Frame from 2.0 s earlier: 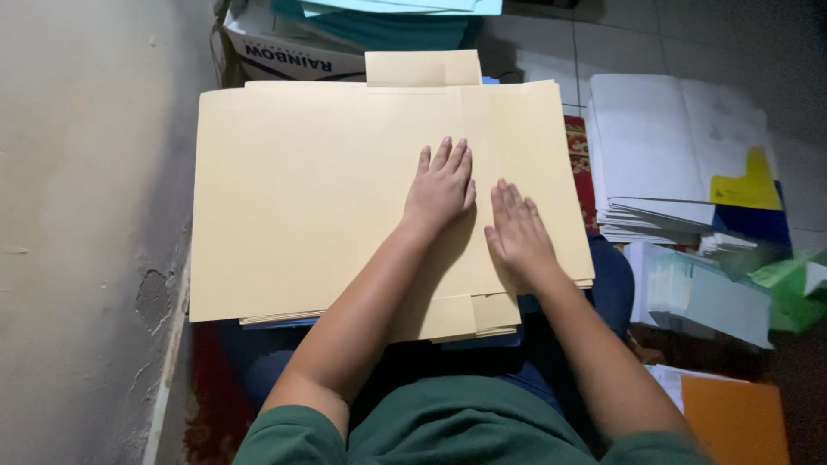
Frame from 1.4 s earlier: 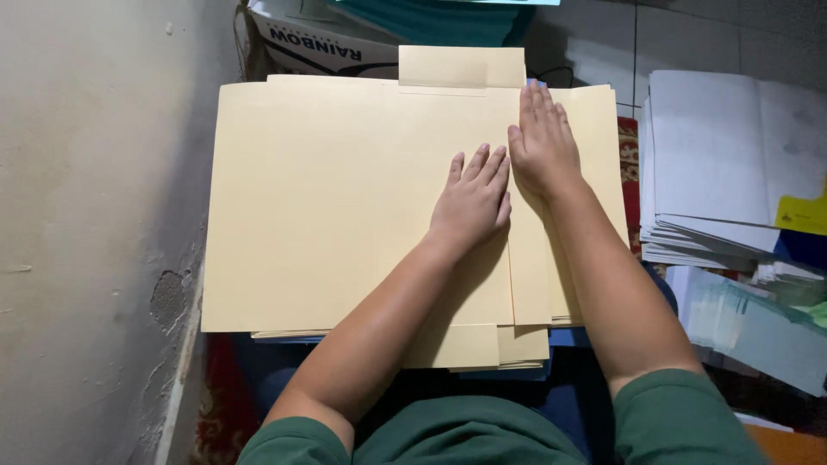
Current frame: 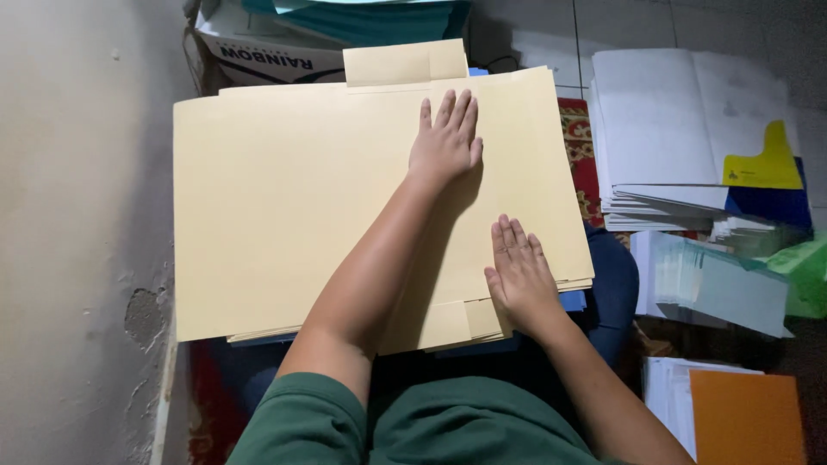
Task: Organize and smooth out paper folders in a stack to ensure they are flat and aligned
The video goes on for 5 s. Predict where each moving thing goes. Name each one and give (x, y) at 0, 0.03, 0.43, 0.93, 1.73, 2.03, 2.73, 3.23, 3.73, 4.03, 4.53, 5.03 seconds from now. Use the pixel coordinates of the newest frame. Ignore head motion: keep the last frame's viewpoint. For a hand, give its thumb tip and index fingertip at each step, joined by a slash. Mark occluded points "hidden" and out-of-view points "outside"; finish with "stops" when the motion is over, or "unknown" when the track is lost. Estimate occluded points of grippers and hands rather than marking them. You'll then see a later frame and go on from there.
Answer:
left hand: (480, 140)/(475, 102) (478, 143)/(473, 106) (461, 183)/(456, 144) (464, 186)/(455, 143) (465, 177)/(457, 134) (483, 149)/(480, 104) (482, 148)/(477, 111) (462, 187)/(462, 149) (468, 194)/(462, 157) (446, 347)/(456, 271) (390, 284)/(376, 290) (386, 270)/(380, 250)
right hand: (488, 270)/(494, 226) (487, 270)/(493, 227) (479, 247)/(489, 206) (454, 119)/(465, 81) (474, 225)/(485, 185) (477, 235)/(487, 192) (478, 234)/(486, 191) (475, 210)/(484, 169) (456, 127)/(467, 89) (470, 220)/(478, 180) (490, 212)/(488, 184) (389, 257)/(395, 215)

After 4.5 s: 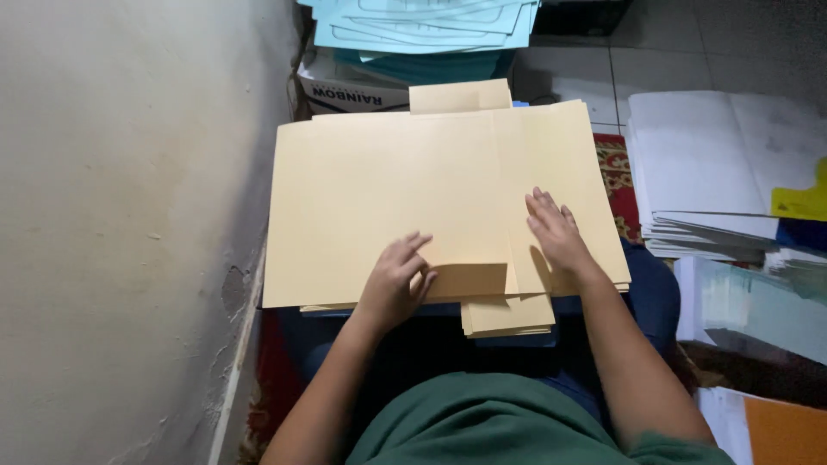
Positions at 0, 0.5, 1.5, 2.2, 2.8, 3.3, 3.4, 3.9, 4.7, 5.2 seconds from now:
cream paper folder with printed cover: (390, 209) (392, 203) (396, 201) (393, 201) (394, 201) (395, 201) (395, 200) (396, 198) (394, 202) (403, 194)
left hand: (435, 272)/(423, 276) (432, 261)/(427, 244) (422, 264)/(426, 226) (420, 263)/(421, 226) (418, 264)/(421, 228) (418, 261)/(420, 225) (416, 263)/(419, 225) (421, 254)/(418, 226) (457, 272)/(446, 238) (487, 273)/(488, 239)
right hand: (526, 219)/(525, 197) (434, 251)/(441, 217) (433, 250)/(434, 213) (426, 245)/(434, 207) (419, 253)/(423, 213) (420, 253)/(424, 213) (427, 248)/(435, 211) (436, 250)/(437, 213) (524, 227)/(541, 202) (517, 220)/(508, 205)

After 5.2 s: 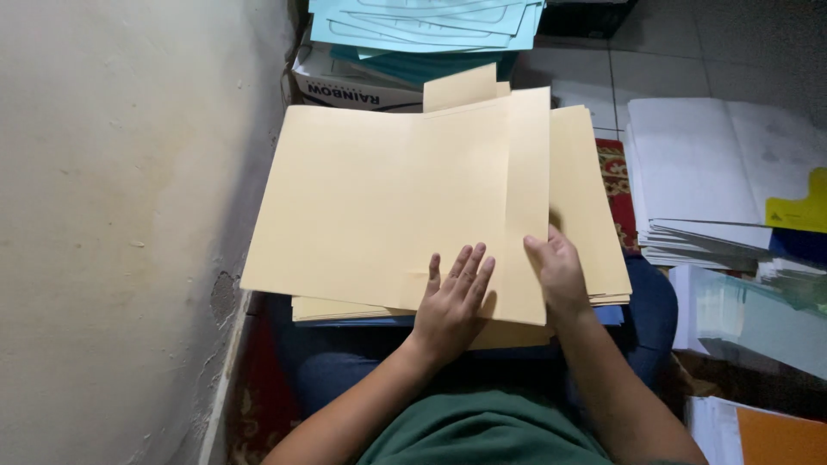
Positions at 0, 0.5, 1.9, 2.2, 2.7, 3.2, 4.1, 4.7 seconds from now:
cream paper folder with printed cover: (407, 207) (470, 235) (457, 214) (464, 217) stops
left hand: (494, 291)/(497, 257) (475, 352)/(483, 340) (402, 202)/(391, 186) (454, 198)/(437, 171) (451, 195)/(445, 165) (425, 186)/(400, 161) (443, 185)/(423, 159) (438, 184)/(421, 156)
right hand: (525, 236)/(516, 220) (613, 234)/(577, 231) (531, 223)/(548, 203) (483, 243)/(490, 216) (461, 187)/(476, 156) (512, 177)/(542, 151) (519, 186)/(545, 157) (480, 166)/(505, 138)

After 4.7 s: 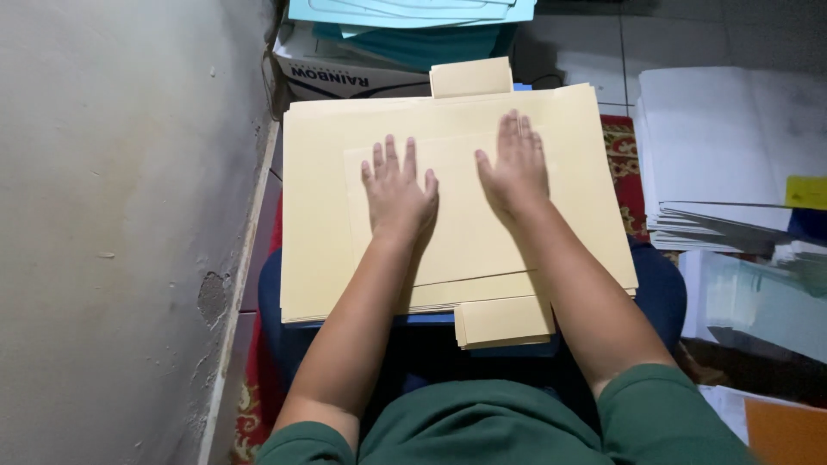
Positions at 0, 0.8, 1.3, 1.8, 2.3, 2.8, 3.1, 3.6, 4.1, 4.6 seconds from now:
left hand: (431, 174)/(412, 143) (445, 204)/(428, 173) (413, 184)/(380, 159) (418, 177)/(399, 154) (400, 167)/(380, 142) (396, 222)/(369, 192) (439, 238)/(423, 201) (392, 175)/(372, 152) (390, 179)/(370, 157) (439, 274)/(420, 217)
right hand: (475, 153)/(503, 121) (459, 203)/(465, 166) (498, 165)/(530, 138) (480, 182)/(504, 147) (461, 156)/(486, 121) (509, 207)/(546, 174) (431, 209)/(445, 164) (506, 172)/(539, 143) (537, 254)/(569, 218) (559, 231)/(580, 211)

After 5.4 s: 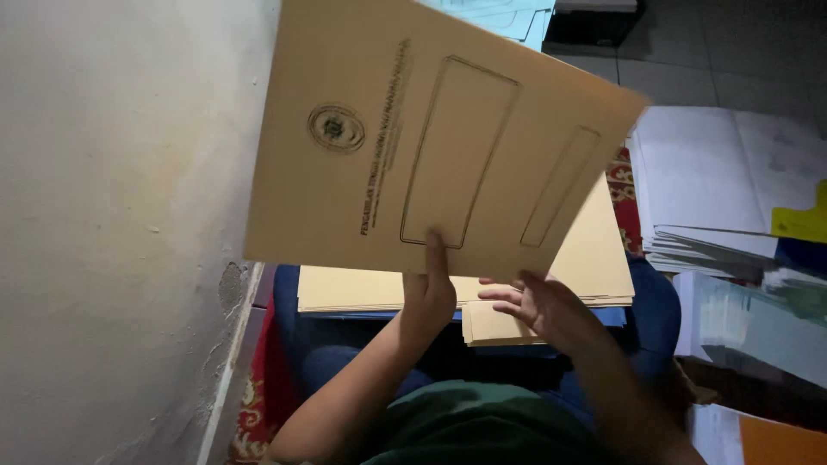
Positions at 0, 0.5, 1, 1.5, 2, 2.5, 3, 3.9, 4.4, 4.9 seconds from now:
cream paper folder with printed cover: (433, 149) (470, 184) (468, 117) hidden hidden hidden hidden (455, 7) stops
cream paper folder with small stain: (375, 287) (375, 287) (375, 287) (375, 287) (375, 287) (375, 287) (456, 203) (448, 201) (406, 198) (379, 204)
left hand: (433, 271)/(443, 245) (457, 223)/(452, 239) (472, 262)/(459, 211) (468, 260)/(457, 215) (467, 260)/(456, 221) (491, 314)/(491, 258) (492, 296)/(490, 254) (424, 234)/(449, 234) (371, 229)/(409, 220) (381, 233)/(358, 204)
right hand: (522, 280)/(510, 281) (560, 251)/(546, 249) (525, 221)/(533, 204) (499, 33)/(494, 30) (583, 239)/(588, 219) (567, 260)/(591, 233) (582, 245)/(599, 224) (504, 262)/(502, 248) (459, 275)/(450, 231) (445, 284)/(445, 242)

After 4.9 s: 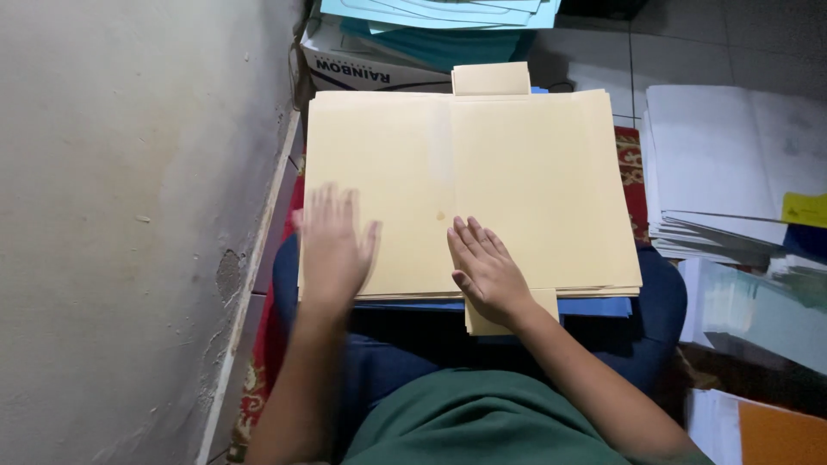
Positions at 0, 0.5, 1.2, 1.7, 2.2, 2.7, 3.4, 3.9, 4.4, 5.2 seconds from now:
left hand: (382, 225)/(358, 194) (431, 201)/(432, 169) (423, 200)/(425, 165) (422, 200)/(423, 166) (420, 199)/(421, 165) (459, 174)/(454, 143) (449, 155)/(437, 128) (427, 186)/(425, 152) (464, 176)/(466, 146) (464, 197)/(465, 178)
right hand: (449, 277)/(447, 234) (450, 248)/(448, 209) (441, 218)/(445, 181) (435, 183)/(440, 148) (435, 180)/(440, 143) (456, 268)/(453, 227) (457, 259)/(455, 219) (443, 176)/(449, 146) (454, 270)/(457, 230) (465, 256)/(464, 229)

